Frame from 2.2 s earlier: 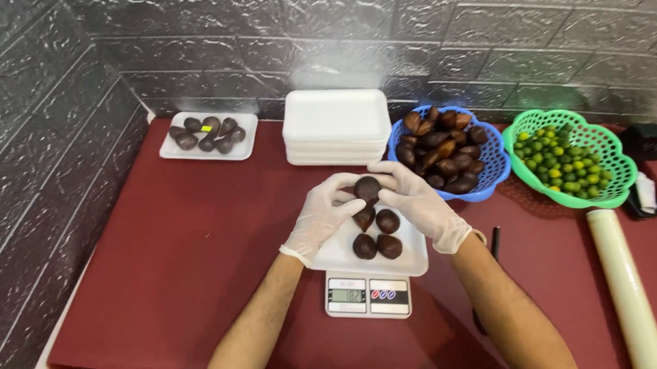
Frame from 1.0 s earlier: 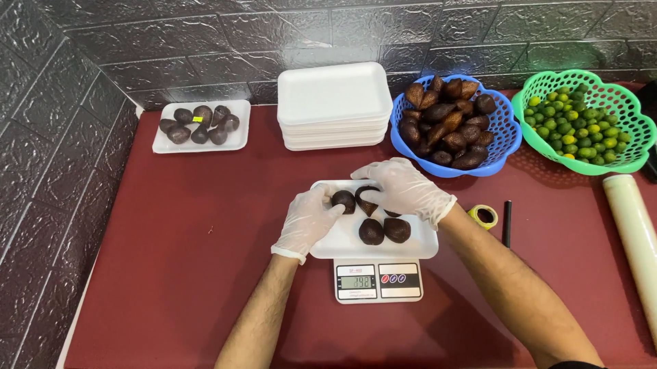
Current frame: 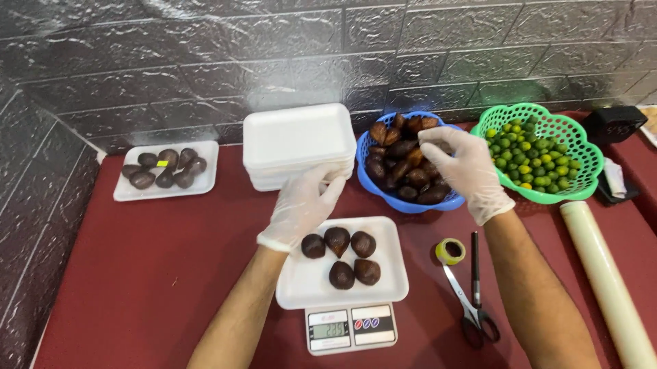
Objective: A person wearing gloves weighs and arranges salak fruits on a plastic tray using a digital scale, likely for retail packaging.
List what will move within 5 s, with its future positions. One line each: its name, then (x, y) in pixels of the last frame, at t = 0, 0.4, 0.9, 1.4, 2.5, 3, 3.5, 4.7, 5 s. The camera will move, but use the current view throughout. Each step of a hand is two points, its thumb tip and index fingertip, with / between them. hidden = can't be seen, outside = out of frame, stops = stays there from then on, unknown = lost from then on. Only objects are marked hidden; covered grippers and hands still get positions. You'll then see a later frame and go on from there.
dark pointed salak fruit: hidden hidden (391, 157) (381, 174) (313, 268) (314, 273) (315, 275) hidden hidden
left hand: (348, 181)/(345, 168) (373, 176)/(377, 169) (387, 161)/(388, 146) (377, 158)/(381, 171) (317, 285)/(305, 263) (322, 287)/(305, 265) (320, 286)/(305, 265) (337, 248)/(330, 234) (341, 236)/(343, 230)
right hand: (422, 148)/(417, 135) (382, 187)/(377, 167) (398, 164)/(390, 140) (392, 163)/(384, 171) (318, 258)/(316, 252) (322, 267)/(323, 259) (337, 256)/(332, 247) (384, 235)/(377, 227) (414, 212)/(406, 197)

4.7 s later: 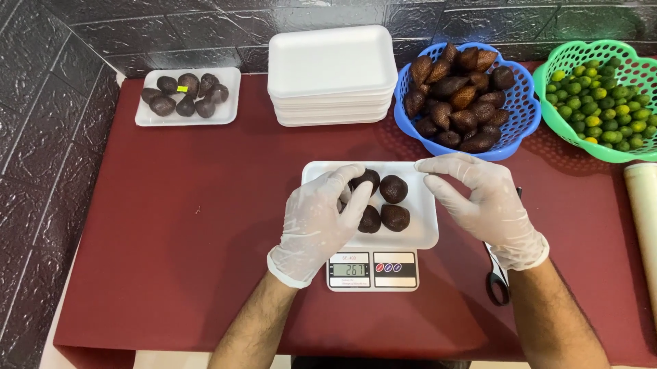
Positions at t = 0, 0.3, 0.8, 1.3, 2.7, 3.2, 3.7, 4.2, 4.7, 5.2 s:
small brown salak fruit: hidden hidden hidden (458, 124) (463, 151) (424, 201) (412, 204) stops
left hand: (371, 187)/(363, 173) (378, 174)/(380, 168) (440, 115)/(435, 106) (444, 124)/(453, 112) (444, 156)/(442, 149) (388, 199)/(394, 193) (396, 200)/(405, 181) (371, 202)/(380, 176) (351, 208)/(356, 186) (356, 203)/(360, 181)
right hand: (426, 178)/(418, 168) (466, 153)/(458, 136) (498, 117)/(503, 94) (456, 135)/(455, 108) (461, 164)/(467, 132) (427, 213)/(421, 186) (413, 217)/(415, 190) (420, 201)/(422, 181) (420, 193)/(416, 179) (424, 192)/(420, 178)

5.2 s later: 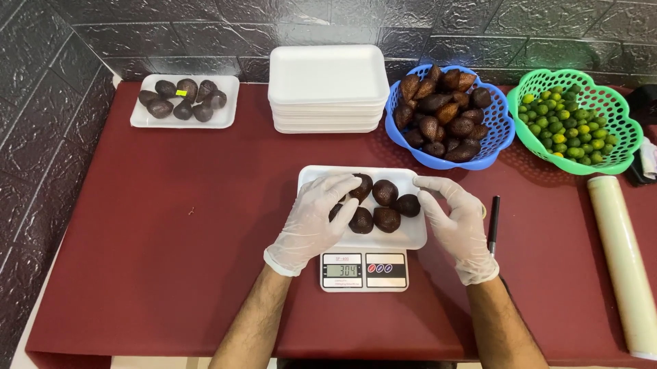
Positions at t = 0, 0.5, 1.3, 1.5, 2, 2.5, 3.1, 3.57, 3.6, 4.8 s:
small brown salak fruit: (408, 205) (408, 205) (442, 180) (465, 144) (457, 136) hidden hidden hidden hidden hidden
oblong brown salak fruit: hidden hidden hidden hidden hidden (450, 118) (436, 178) (412, 208) (410, 208) (407, 205)
left hand: (358, 201)/(362, 180) (363, 194)/(370, 173) (409, 156)/(415, 148) (419, 139)/(428, 129) (419, 142)/(435, 124) (442, 125)/(453, 106) (421, 184)/(427, 170) (399, 228)/(396, 193) (398, 230)/(396, 193) (365, 201)/(361, 168)
right hand: (420, 192)/(417, 180) (435, 188)/(431, 173) (442, 192)/(442, 168) (461, 154)/(465, 128) (448, 145)/(451, 122) (451, 138)/(458, 100) (440, 185)/(433, 169) (414, 222)/(411, 197) (412, 222)/(409, 197) (437, 199)/(435, 180)

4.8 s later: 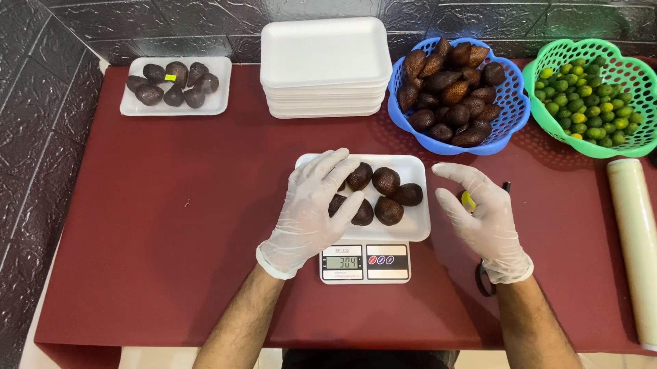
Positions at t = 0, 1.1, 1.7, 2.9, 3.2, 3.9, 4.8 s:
plump reddish-brown salak fruit: (388, 210) (388, 214) (438, 120) hidden hidden hidden hidden
small teardrop salak fruit: hidden hidden hidden (465, 121) (445, 164) (384, 216) (382, 215)
left hand: (362, 195)/(357, 160) (369, 224)/(364, 202) (411, 128)/(419, 109) (429, 131)/(443, 110) (419, 168)/(430, 147) (363, 216)/(373, 194) (362, 219)/(368, 202)
right hand: (441, 191)/(439, 170) (384, 233)/(388, 198) (438, 140)/(443, 97) (467, 136)/(474, 103) (444, 183)/(461, 145) (383, 231)/(384, 205) (386, 233)/(388, 203)

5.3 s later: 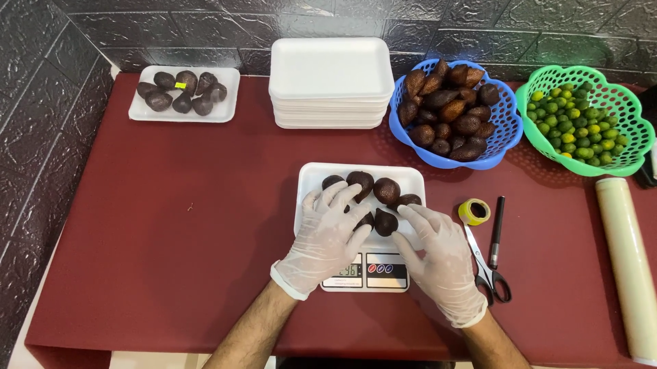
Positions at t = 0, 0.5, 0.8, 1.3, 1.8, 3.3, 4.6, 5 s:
small teardrop salak fruit: (385, 222) (385, 222) (392, 222) (471, 133) hidden hidden hidden hidden
dark brown salak fruit: hidden hidden hidden hidden hidden (479, 117) (390, 222) (389, 221)
left hand: (365, 223)/(376, 200) (368, 220)/(374, 204) (378, 220)/(382, 206) (426, 147)/(433, 133) (426, 122)/(424, 121) (470, 117)/(473, 100) (357, 211)/(363, 200) (354, 210)/(363, 198)
right hand: (397, 235)/(402, 208) (390, 235)/(396, 206) (386, 238)/(390, 206) (458, 147)/(466, 119) (471, 122)/(471, 102) (475, 139)/(491, 90) (382, 237)/(400, 208) (385, 236)/(403, 204)

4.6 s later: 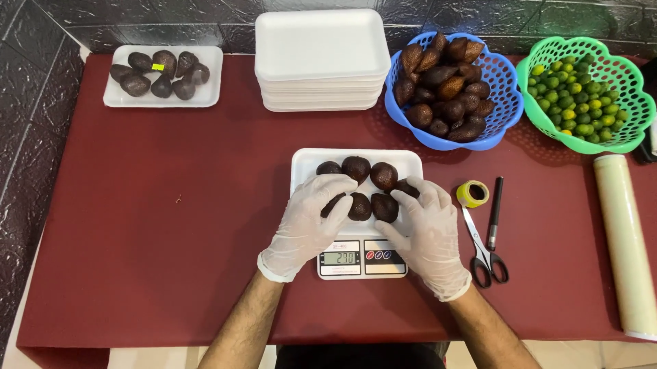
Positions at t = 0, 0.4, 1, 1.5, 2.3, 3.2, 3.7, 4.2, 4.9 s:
dark brown salak fruit: (384, 207) (384, 207) (384, 207) (384, 207) (384, 207) (391, 205) (483, 106) (490, 105) (500, 108)
left hand: (350, 199)/(356, 187) (348, 198)/(356, 185) (345, 198)/(353, 185) (346, 196)/(355, 183) (349, 193)/(360, 181) (359, 172)/(372, 161) (408, 122)/(414, 114) (446, 126)/(459, 104) (469, 114)/(473, 100)
right hand: (377, 222)/(394, 192) (380, 222)/(398, 189) (406, 206)/(415, 187) (404, 206)/(412, 185) (377, 224)/(390, 193) (383, 222)/(403, 191) (472, 121)/(495, 95) (480, 121)/(502, 93) (493, 123)/(513, 98)

